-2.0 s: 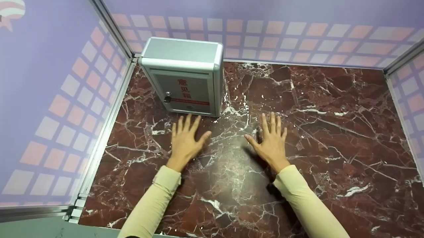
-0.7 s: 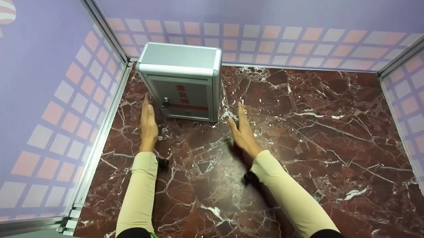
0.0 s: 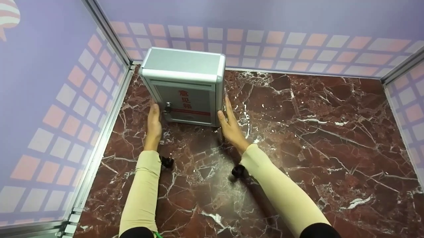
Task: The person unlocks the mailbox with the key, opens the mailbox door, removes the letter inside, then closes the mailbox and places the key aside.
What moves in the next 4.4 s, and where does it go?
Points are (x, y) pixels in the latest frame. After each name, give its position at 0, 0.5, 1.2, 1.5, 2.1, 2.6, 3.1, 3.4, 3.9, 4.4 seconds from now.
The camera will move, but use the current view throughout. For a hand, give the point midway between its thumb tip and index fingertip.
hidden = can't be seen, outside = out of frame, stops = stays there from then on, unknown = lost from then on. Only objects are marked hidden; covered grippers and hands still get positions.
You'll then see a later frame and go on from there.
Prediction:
silver metal mailbox: (186, 89) (186, 89) (190, 92) (198, 94) (222, 97) (239, 100) (257, 104) (266, 106) (270, 106) (270, 106)
left hand: (152, 100) (154, 101) (158, 105) (165, 106) (186, 108) (199, 111) (213, 114) (221, 115) (225, 116) (225, 116)
right hand: (221, 100) (219, 102) (223, 104) (231, 107) (253, 114) (267, 118) (281, 122) (289, 123) (293, 122) (293, 123)

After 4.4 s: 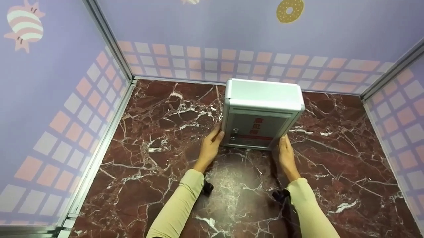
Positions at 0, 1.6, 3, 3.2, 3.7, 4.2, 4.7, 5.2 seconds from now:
left hand: (220, 124) (220, 112) stops
right hand: (281, 131) (281, 132) (230, 133) stops

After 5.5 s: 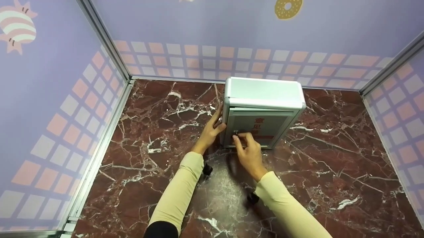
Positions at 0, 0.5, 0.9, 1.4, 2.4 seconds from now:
small mailbox key: (236, 134) (238, 140) (241, 147) (248, 156) (268, 171)
right hand: (233, 134) (235, 141) (239, 148) (247, 157) (269, 170)

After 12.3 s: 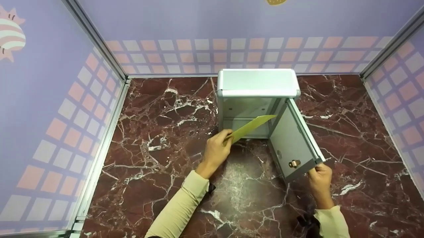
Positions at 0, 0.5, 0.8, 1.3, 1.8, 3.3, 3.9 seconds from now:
yellow envelope: (250, 127) (250, 136) (251, 141) (234, 153) (211, 153) (192, 153) (193, 154)
left hand: (231, 132) (230, 138) (233, 142) (225, 153) (205, 155) (187, 160) (184, 161)

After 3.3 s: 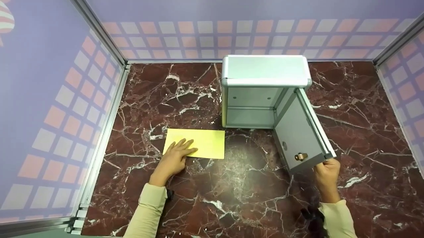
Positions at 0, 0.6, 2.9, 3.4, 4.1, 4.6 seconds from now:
left hand: (189, 149) (187, 150) (221, 78) stops
right hand: (308, 148) (308, 148) (299, 153) (286, 155) (271, 151) (266, 149)

